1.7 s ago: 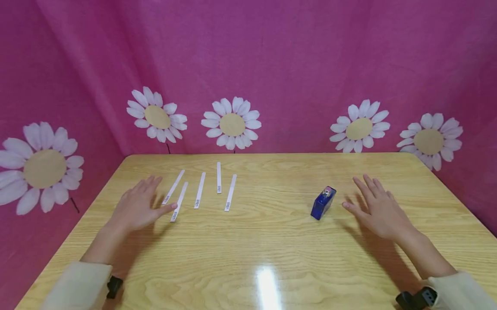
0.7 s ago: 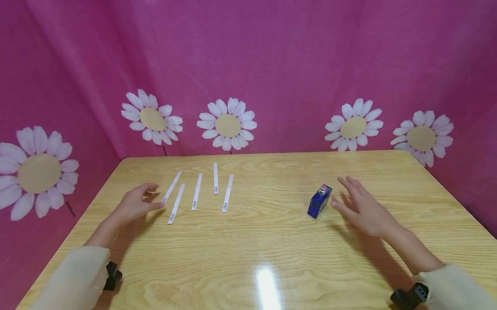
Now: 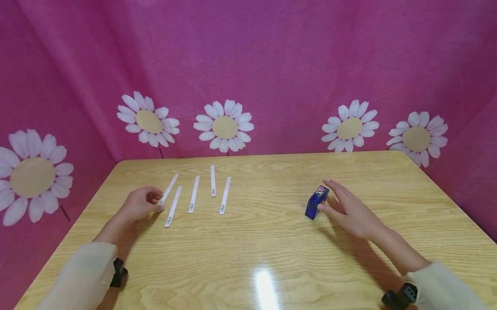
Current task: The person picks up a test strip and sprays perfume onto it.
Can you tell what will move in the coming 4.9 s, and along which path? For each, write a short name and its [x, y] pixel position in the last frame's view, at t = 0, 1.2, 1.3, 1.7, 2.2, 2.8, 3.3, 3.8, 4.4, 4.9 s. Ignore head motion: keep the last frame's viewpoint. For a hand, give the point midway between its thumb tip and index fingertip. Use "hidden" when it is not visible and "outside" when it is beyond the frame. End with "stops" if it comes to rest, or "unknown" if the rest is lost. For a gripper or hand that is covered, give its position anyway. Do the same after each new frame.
blue perfume bottle: [316, 203] [316, 203] [316, 203] [317, 202] [317, 202] [317, 198] [317, 195] [314, 192] [306, 189] [297, 187]
white paper test strip: [169, 189] [170, 189] [170, 188] [171, 189] [170, 189] [177, 185] [192, 184] [206, 186] [220, 190] [231, 191]
left hand: [170, 200] [169, 199] [170, 199] [173, 197] [171, 196] [178, 194] [193, 192] [208, 195] [220, 200] [228, 200]
right hand: [321, 191] [313, 194] [313, 195] [313, 193] [314, 194] [313, 192] [313, 184] [308, 183] [298, 182] [289, 180]

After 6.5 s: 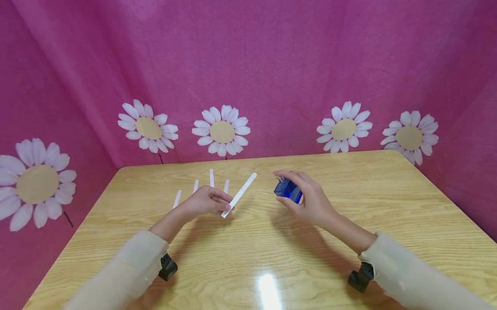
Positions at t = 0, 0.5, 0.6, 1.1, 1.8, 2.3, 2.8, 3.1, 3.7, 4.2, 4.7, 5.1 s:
blue perfume bottle: [288, 190] [304, 186] [308, 187] [321, 186] [324, 186] [323, 188] [323, 189] stops
white paper test strip: [239, 195] [239, 192] [239, 191] [246, 183] [252, 188] stops
left hand: [235, 202] [238, 199] [239, 197] [248, 189] [250, 192] [240, 192] [225, 203] [215, 207] [185, 209] [179, 216] [169, 217] [170, 216]
right hand: [278, 184] [294, 182] [298, 181] [311, 178] [314, 179] [313, 181] [313, 182] stops

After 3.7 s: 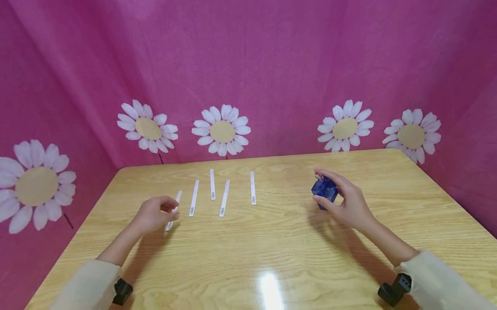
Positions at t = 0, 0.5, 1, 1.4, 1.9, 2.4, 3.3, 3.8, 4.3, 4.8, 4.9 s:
blue perfume bottle: [325, 190] [325, 190] [327, 189] [328, 190] [328, 190] [328, 191] [324, 192] [322, 193] [317, 196] [313, 198] [312, 197]
white paper test strip: [175, 209] [175, 208] [173, 208] [174, 209] [179, 209] [190, 210] [218, 206] [228, 208] [236, 210] [245, 209] [246, 206]
left hand: [186, 209] [180, 217] [170, 218] [171, 217] [175, 216] [188, 215] [215, 211] [226, 213] [233, 214] [240, 213] [241, 211]
right hand: [316, 183] [316, 182] [317, 182] [318, 183] [319, 184] [319, 184] [315, 185] [313, 186] [308, 188] [304, 190] [303, 190]

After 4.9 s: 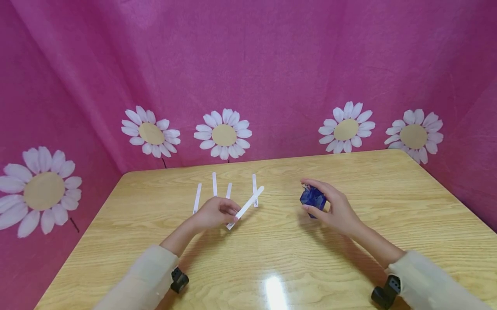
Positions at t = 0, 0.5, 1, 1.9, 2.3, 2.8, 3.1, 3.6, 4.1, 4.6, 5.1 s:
blue perfume bottle: [313, 199] [303, 199] [297, 203] [298, 203] [299, 202] [300, 205] [302, 204] [307, 201] stops
white paper test strip: [245, 208] [250, 205] [252, 207] [253, 208] [254, 207] [256, 203] [259, 202] [257, 195] [246, 193] stops
left hand: [243, 214] [246, 212] [249, 213] [249, 214] [250, 213] [253, 210] [257, 208] [257, 202] [251, 198] stops
right hand: [304, 192] [294, 193] [286, 199] [287, 198] [288, 197] [289, 199] [291, 199] [296, 196] stops

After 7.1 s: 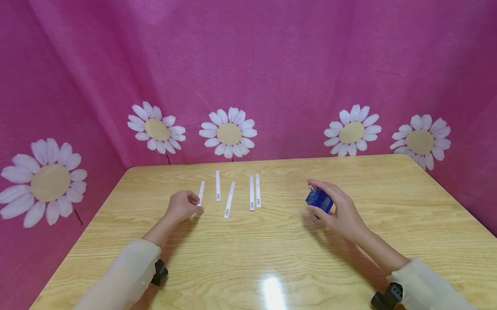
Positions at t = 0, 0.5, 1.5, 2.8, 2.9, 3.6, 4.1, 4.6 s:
white paper test strip: [200, 197] [198, 197] [196, 199] [205, 201] [207, 201] [224, 203] [236, 202] [244, 203]
left hand: [206, 204] [197, 206] [193, 205] [204, 205] [206, 205] [223, 207] [236, 207] [244, 208]

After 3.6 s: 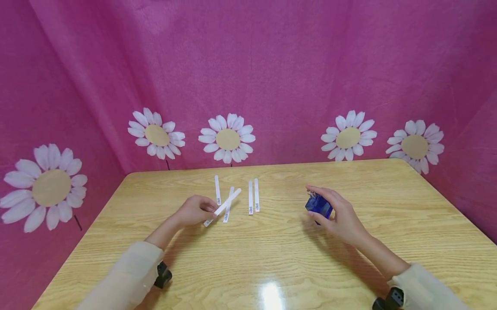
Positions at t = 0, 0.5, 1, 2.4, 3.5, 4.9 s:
blue perfume bottle: [318, 206] [317, 204] [310, 204] [293, 202] [300, 202] [321, 202]
white paper test strip: [223, 207] [235, 206] [243, 207] [255, 207] [252, 207] [202, 203]
left hand: [222, 211] [235, 211] [243, 212] [253, 213] [250, 214] [206, 209]
right hand: [309, 199] [307, 197] [300, 196] [282, 195] [290, 195] [310, 195]

